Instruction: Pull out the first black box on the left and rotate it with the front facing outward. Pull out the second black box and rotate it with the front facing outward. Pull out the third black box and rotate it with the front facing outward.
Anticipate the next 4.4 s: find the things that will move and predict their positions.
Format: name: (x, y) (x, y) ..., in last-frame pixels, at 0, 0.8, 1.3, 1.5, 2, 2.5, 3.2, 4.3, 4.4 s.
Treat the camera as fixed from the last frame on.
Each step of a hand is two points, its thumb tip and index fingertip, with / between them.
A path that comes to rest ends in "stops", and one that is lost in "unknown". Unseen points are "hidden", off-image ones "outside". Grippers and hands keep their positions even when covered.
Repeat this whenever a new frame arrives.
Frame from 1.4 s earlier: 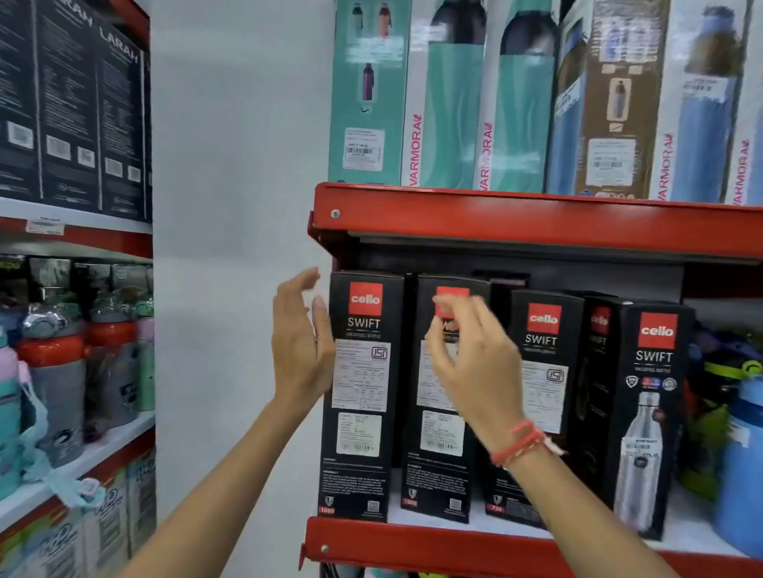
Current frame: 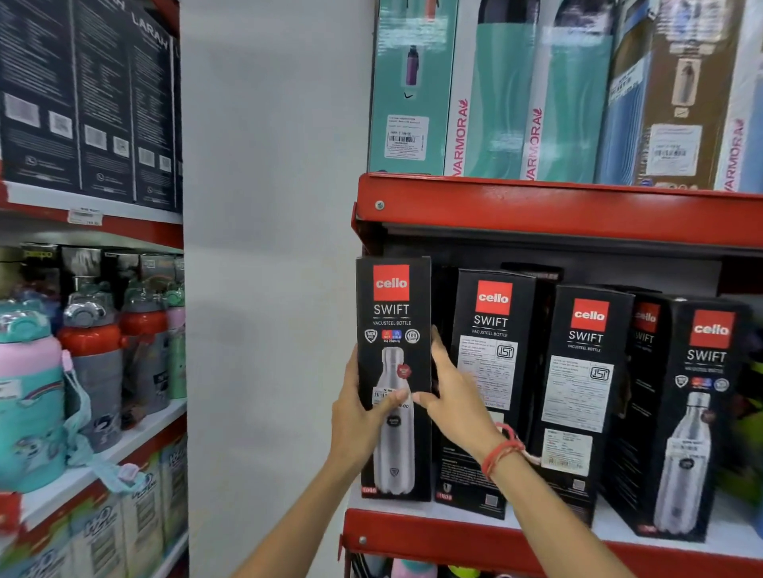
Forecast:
black Cello Swift bottle box: (484, 393) (512, 394) (544, 422) (533, 395) (503, 391) (519, 395) stops
black Cello Swift bottle box: (577, 403) (577, 403) (577, 403) (577, 403) (577, 403) (586, 403) (636, 407) (626, 410) (626, 410)
left hand: (404, 392)/(368, 344) (422, 382)/(386, 341) (530, 436)/(496, 358) (541, 412)/(483, 336) (506, 402)/(456, 349) (517, 417)/(463, 363) (671, 451)/(596, 361) (459, 395)/(461, 374) (411, 400)/(406, 372)
right hand: (412, 392)/(433, 320) (458, 389)/(551, 332) (557, 435)/(593, 321) (547, 401)/(561, 309) (517, 385)/(542, 321) (543, 399)/(632, 348) (674, 404)/(701, 312) (516, 385)/(514, 346) (470, 405)/(468, 369)

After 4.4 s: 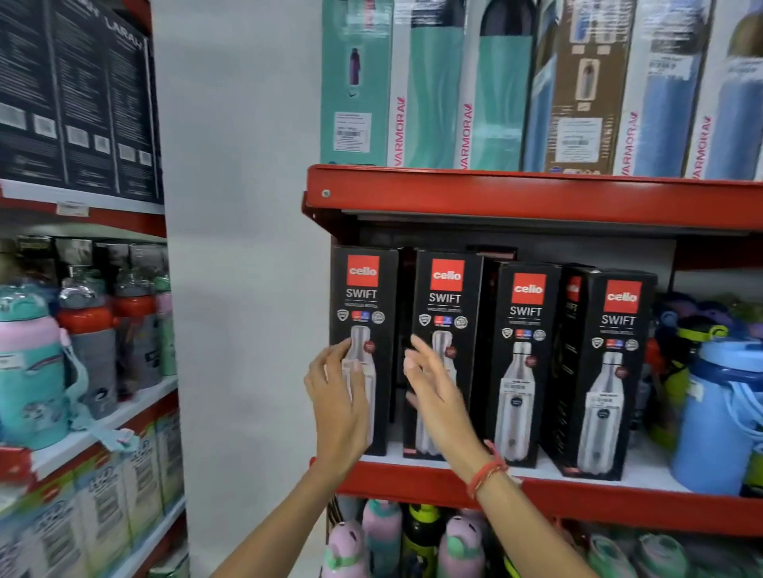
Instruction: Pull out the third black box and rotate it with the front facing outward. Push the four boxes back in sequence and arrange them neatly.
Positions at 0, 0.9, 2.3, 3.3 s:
black Cello Swift bottle box: (361, 350) (386, 348) (362, 356) (362, 356)
black Cello Swift bottle box: (522, 365) (522, 365) (522, 365) (550, 372)
left hand: (355, 361)/(354, 339) (352, 383)/(353, 355) (460, 400)/(468, 390) (534, 417)/(500, 395)
right hand: (401, 362)/(407, 335) (405, 386)/(416, 357) (544, 400)/(531, 382) (588, 421)/(572, 390)

